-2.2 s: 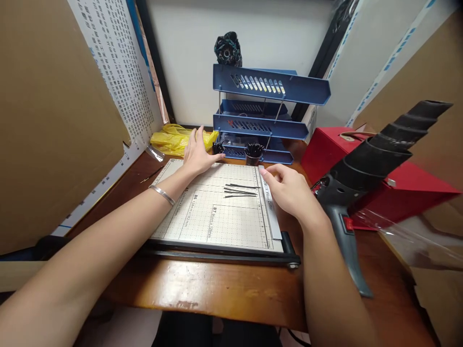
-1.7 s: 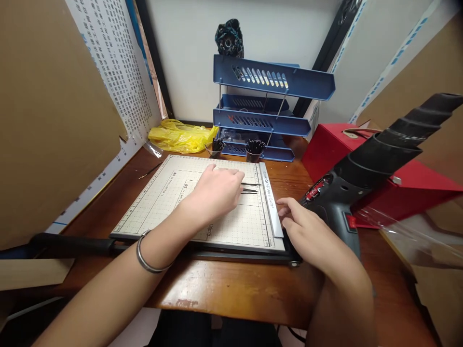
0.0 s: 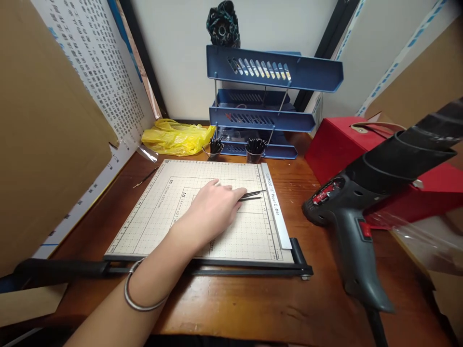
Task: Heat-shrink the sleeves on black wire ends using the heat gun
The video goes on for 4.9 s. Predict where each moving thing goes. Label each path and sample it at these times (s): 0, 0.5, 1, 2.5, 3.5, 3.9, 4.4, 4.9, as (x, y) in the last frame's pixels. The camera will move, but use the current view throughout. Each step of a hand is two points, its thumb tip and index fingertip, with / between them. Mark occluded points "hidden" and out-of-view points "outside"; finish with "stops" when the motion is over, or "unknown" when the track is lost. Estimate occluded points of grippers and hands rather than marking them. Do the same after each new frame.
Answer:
bundle of short black wires: (245, 196) (245, 194) (245, 215) (237, 218) (241, 219) (246, 216) (252, 220) (250, 216)
left hand: (240, 201)/(242, 195) (241, 199)/(245, 198) (237, 212)/(246, 215) (245, 242)/(242, 214) (248, 242)/(247, 217) (254, 240)/(252, 215) (254, 237)/(252, 209) (254, 224)/(250, 216)

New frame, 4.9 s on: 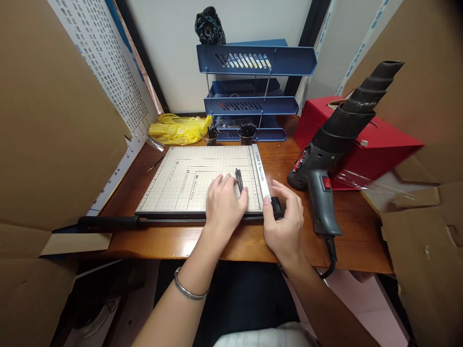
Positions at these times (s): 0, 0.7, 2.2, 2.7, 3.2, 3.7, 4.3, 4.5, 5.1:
bundle of short black wires: (239, 181) (244, 185) (255, 181) (257, 185) (256, 187) (252, 187) (244, 186) (249, 187) (254, 189)
left hand: (243, 187)/(240, 183) (230, 187)/(237, 183) (260, 190)/(252, 173) (260, 197)/(255, 179) (254, 197)/(255, 179) (254, 193)/(253, 180) (253, 198)/(251, 182) (250, 197)/(250, 182) (253, 206)/(252, 185)
right hand: (268, 199)/(271, 188) (267, 198)/(269, 187) (264, 197)/(267, 185) (263, 198)/(268, 186) (266, 200)/(267, 186) (263, 200)/(261, 187) (256, 202)/(250, 185) (253, 202)/(254, 187) (258, 198)/(260, 180)

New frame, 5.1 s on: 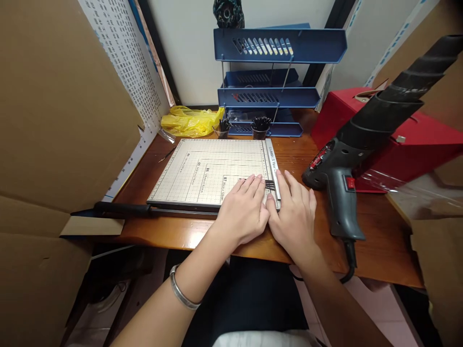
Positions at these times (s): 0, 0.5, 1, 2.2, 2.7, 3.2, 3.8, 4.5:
bundle of short black wires: (266, 184) (265, 184) (264, 182) (255, 181) (260, 181) (260, 182) (256, 182) (261, 181)
right hand: (271, 194)/(273, 176) (273, 190)/(269, 180) (273, 185)/(268, 183) (261, 194)/(265, 178) (258, 193)/(268, 179) (259, 195)/(259, 177) (260, 193)/(267, 179) (259, 194)/(267, 179)

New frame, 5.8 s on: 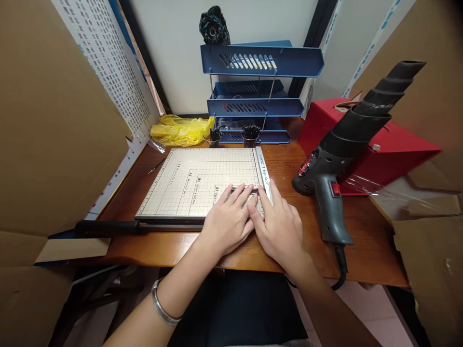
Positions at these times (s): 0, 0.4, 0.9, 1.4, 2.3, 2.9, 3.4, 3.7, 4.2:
left hand: (259, 215)/(257, 193) (258, 216)/(257, 193) (257, 214)/(256, 191) (259, 215)/(258, 191) (258, 214)/(256, 192) (259, 215)/(254, 186) (252, 213)/(246, 183) (235, 196)/(234, 185) (240, 191)/(242, 193)

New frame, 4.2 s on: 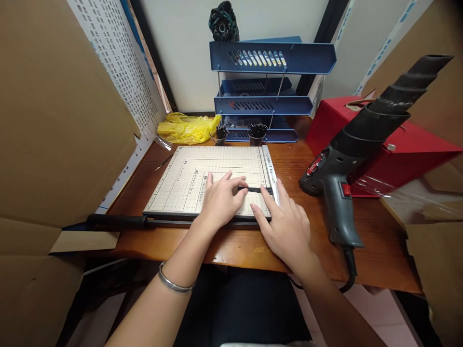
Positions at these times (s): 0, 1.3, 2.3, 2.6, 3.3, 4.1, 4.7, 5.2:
left hand: (246, 189)/(249, 191) (243, 190)/(246, 193) (254, 205)/(247, 186) (255, 205)/(249, 186) (248, 200)/(247, 185) (241, 191)/(244, 191) (254, 202)/(259, 187) (260, 207)/(262, 187)

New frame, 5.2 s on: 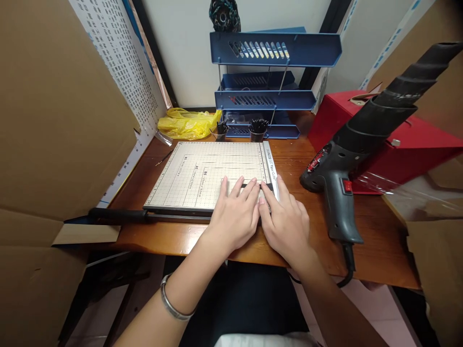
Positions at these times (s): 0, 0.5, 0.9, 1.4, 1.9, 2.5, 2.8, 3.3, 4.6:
left hand: (260, 203)/(261, 183) (268, 206)/(263, 184) (280, 220)/(262, 185) stops
right hand: (263, 199)/(262, 184) (268, 191)/(272, 174) (278, 177)/(280, 176) (268, 184)/(267, 174) (266, 188)/(266, 180) (272, 186)/(266, 179) (280, 187)/(265, 184) (275, 177)/(270, 191) (268, 183)/(266, 186)

